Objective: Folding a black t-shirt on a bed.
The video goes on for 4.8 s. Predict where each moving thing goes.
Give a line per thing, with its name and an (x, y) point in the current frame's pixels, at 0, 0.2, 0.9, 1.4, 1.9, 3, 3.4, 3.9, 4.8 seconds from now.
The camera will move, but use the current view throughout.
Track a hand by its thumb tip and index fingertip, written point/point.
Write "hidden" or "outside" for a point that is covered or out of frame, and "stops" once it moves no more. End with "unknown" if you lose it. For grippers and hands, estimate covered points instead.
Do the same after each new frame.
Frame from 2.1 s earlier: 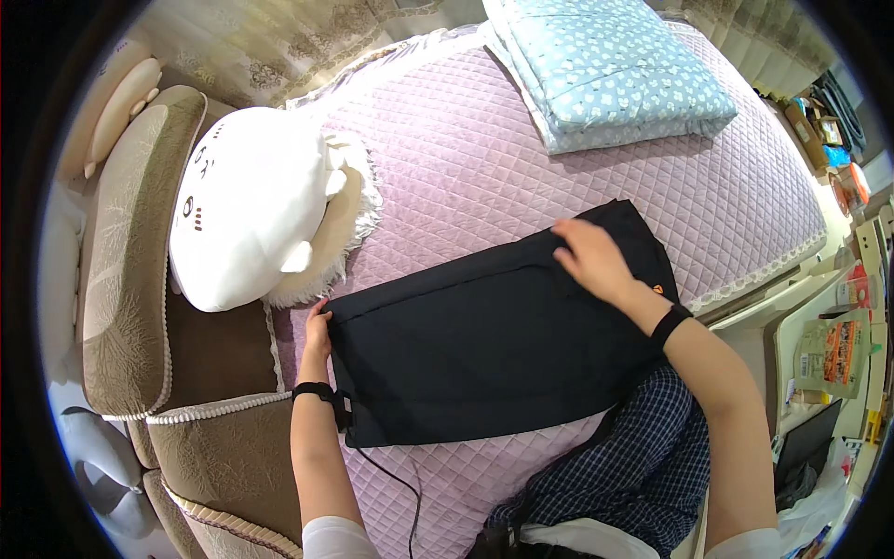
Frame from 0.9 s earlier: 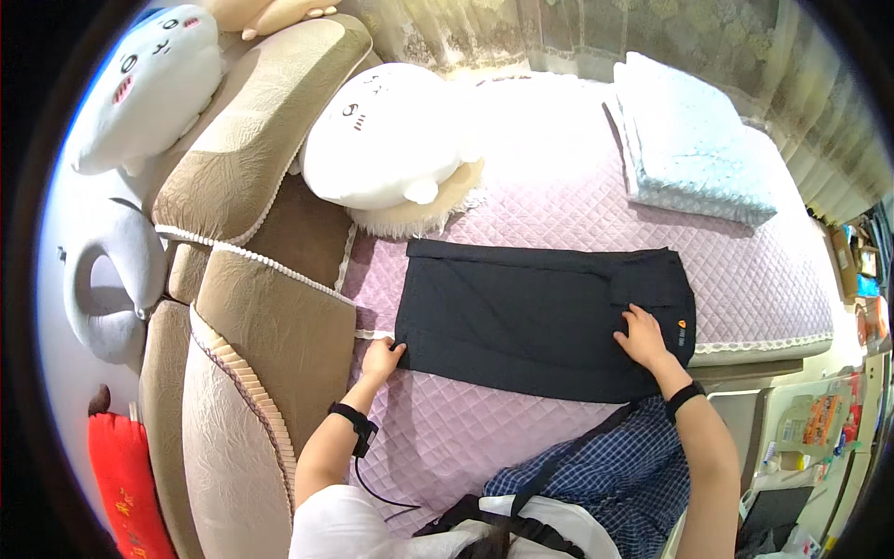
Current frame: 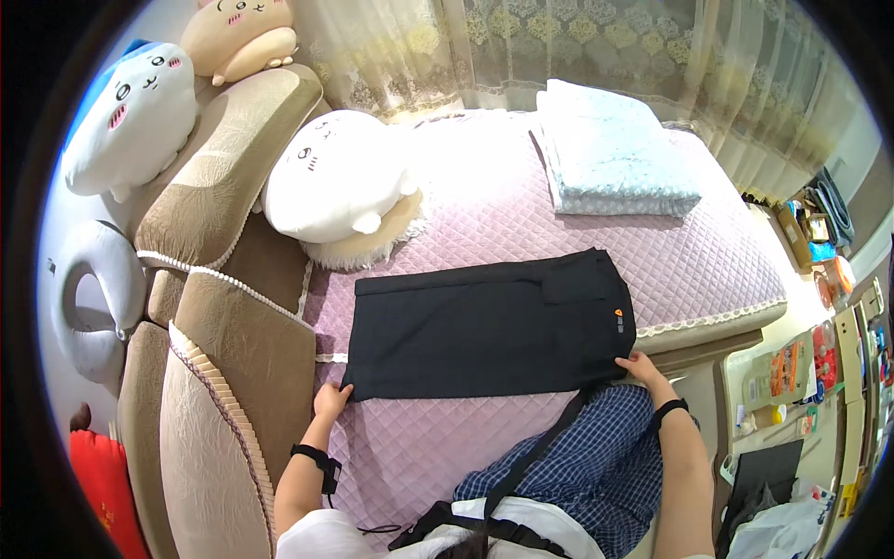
black t-shirt: (489, 328) (489, 330) (495, 331) (495, 330) (491, 333) (497, 328) (516, 327) (503, 332) (572, 336)
left hand: (351, 386)/(340, 393) (349, 392)/(344, 401) (342, 386)/(345, 394) (356, 402)/(344, 410) (347, 403)/(343, 407) (384, 361)/(374, 357) (410, 327)/(402, 344) (362, 275)/(350, 280) (592, 250)/(579, 245)
right hand: (618, 360)/(631, 355) (612, 363)/(620, 361) (631, 362)/(630, 365) (622, 386)/(623, 376) (630, 378)/(629, 376) (483, 382)/(484, 356) (420, 360)/(430, 351) (429, 364)/(434, 368) (589, 377)/(593, 375)

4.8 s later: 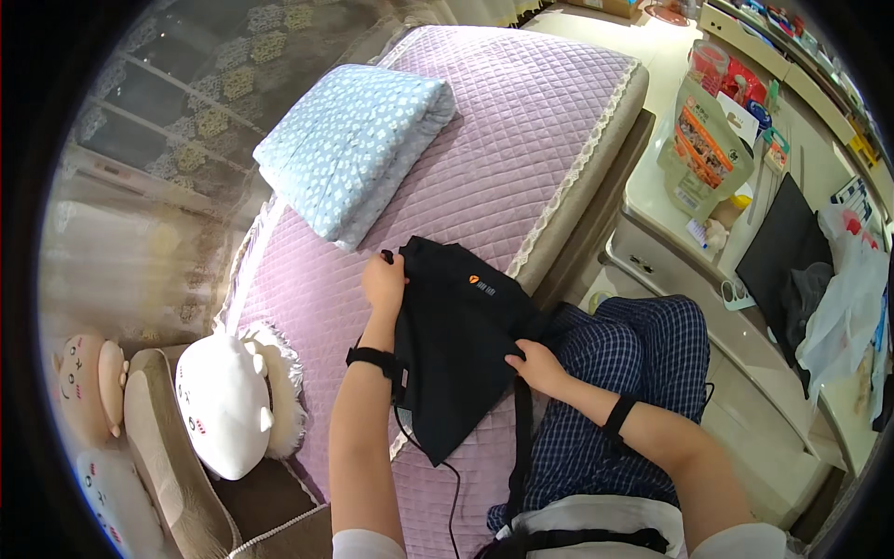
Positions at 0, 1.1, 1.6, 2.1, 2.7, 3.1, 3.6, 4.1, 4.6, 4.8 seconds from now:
left hand: (397, 256)/(388, 261) (399, 271)/(397, 272) (366, 352)/(357, 345) (345, 348)/(348, 352) (413, 267)/(406, 267) (428, 285)/(421, 281) (418, 252)/(417, 250) (358, 347)/(357, 351) (356, 351)/(357, 365) (363, 352)/(368, 363)
right hand: (506, 360)/(512, 348) (539, 353)/(550, 342) (549, 342)/(563, 333) (544, 339)/(556, 332) (475, 259)/(483, 254) (436, 262)/(433, 250) (429, 261)/(427, 252) (426, 249)/(433, 243) (427, 250)/(438, 239) (434, 252)/(445, 242)

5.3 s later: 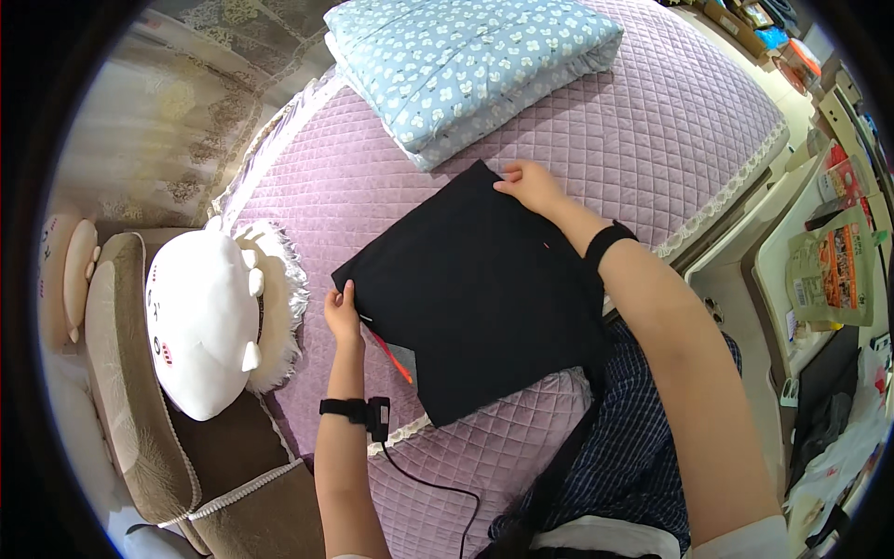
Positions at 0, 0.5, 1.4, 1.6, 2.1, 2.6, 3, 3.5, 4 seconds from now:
black t-shirt: (472, 293) (479, 294) (466, 319) (464, 323) (468, 319) (464, 319) (464, 319) (462, 320) (510, 301)
left hand: (350, 281)/(351, 286) (417, 357)/(424, 368) (427, 396)/(408, 390) (539, 390)/(528, 373) (493, 360)/(484, 350) (464, 363)/(462, 358) (465, 368)/(463, 360) (512, 385)/(511, 375) (603, 382)/(600, 373)
right hand: (495, 184)/(505, 177) (581, 301)/(598, 286) (588, 337)/(591, 317) (573, 332)/(574, 324) (549, 341)/(549, 335) (532, 341)/(543, 332) (511, 314)/(520, 304) (526, 290)/(517, 286) (611, 321)/(612, 314)

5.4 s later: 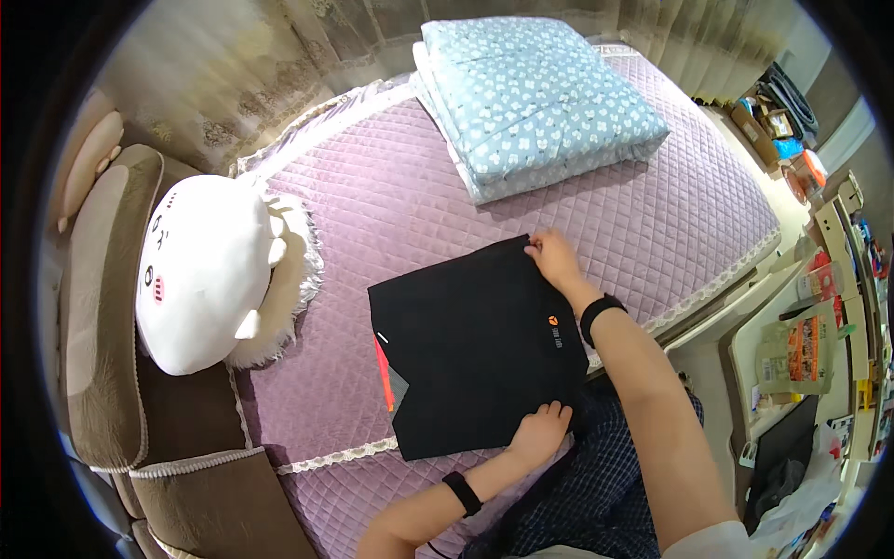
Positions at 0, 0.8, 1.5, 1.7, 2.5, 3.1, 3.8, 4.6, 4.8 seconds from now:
black t-shirt: (478, 347) (482, 340) (488, 337) (465, 373) (425, 420) (438, 331) (437, 333) (439, 341) (436, 343)
left hand: (558, 427)/(560, 416) (557, 427)/(558, 407) (418, 432)/(396, 406) (358, 431)/(351, 411) (281, 381)/(291, 373) (370, 392)/(372, 398) (376, 414)/(382, 418) (435, 375)/(423, 338) (405, 347)/(389, 314)
right hand: (529, 246)/(533, 234) (520, 257)/(534, 242) (575, 251)/(571, 229) (612, 269)/(605, 262) (543, 295)/(555, 314) (532, 350)/(546, 342) (534, 374)/(542, 377) (474, 353)/(471, 315) (505, 323)/(510, 285)

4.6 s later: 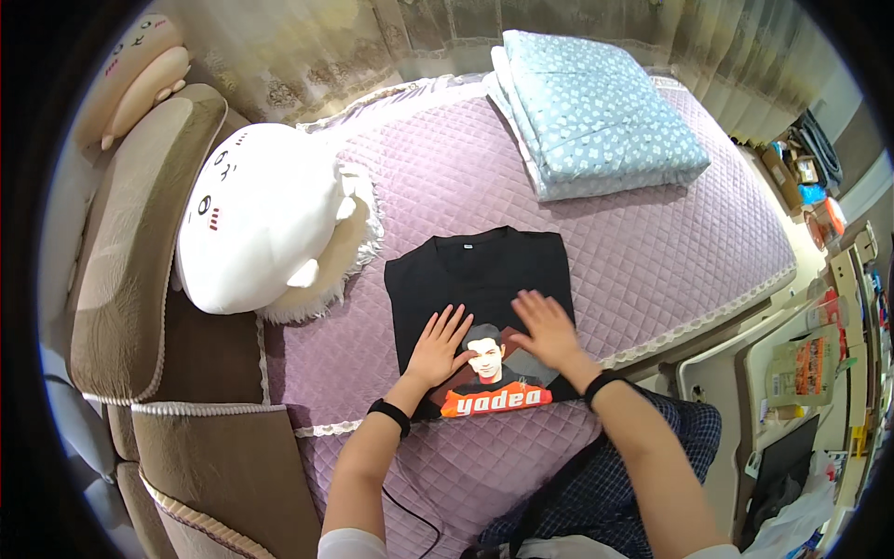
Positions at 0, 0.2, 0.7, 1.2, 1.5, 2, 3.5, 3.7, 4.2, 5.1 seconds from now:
black t-shirt: (485, 321) (480, 324) (483, 322) (489, 321) (480, 321) (486, 317) (464, 401) (458, 405) (454, 407) (465, 365)
left hand: (475, 354)/(470, 316) (449, 324)/(438, 290) (469, 303)/(470, 269) (480, 310)/(481, 276) (457, 352)/(456, 317) (422, 391)/(395, 372) (362, 447)/(368, 450) (368, 449)/(376, 451) (405, 463)/(411, 461) (369, 401)/(377, 393)
right hand: (516, 336)/(518, 301) (548, 312)/(557, 278) (521, 286)/(522, 253) (565, 306)/(571, 270) (559, 326)/(559, 295) (577, 367)/(589, 348) (518, 489)/(530, 494) (522, 397)/(534, 394) (483, 351)/(499, 335) (537, 290)/(529, 288)

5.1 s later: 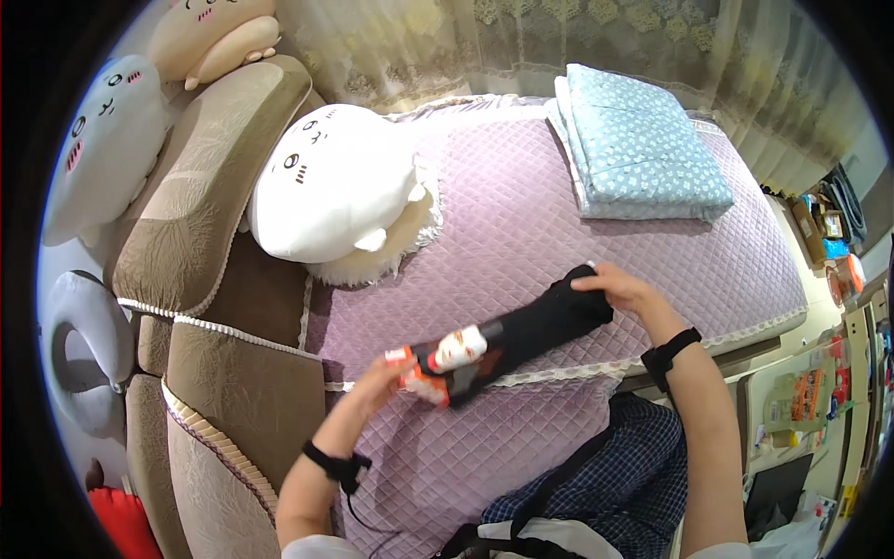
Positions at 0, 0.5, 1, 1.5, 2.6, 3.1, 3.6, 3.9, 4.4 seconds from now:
black t-shirt: (506, 340) (546, 256) (539, 327) (548, 330) (543, 364) (544, 364) (554, 381) (546, 388) (547, 389)
left hand: (414, 359)/(421, 356) (453, 288)/(455, 288) (470, 338)/(466, 341) (469, 332)/(474, 339) (465, 329)/(456, 304) (479, 312)/(477, 301) (464, 358)/(472, 348) (456, 400)/(464, 390) (480, 413)/(495, 390)
right hand: (574, 284)/(567, 284) (623, 293)/(620, 284) (607, 350)/(606, 351) (618, 338)/(607, 339) (597, 345)/(605, 331) (596, 314)/(601, 291) (620, 362)/(619, 350) (610, 419)/(607, 408) (602, 414)/(596, 397)

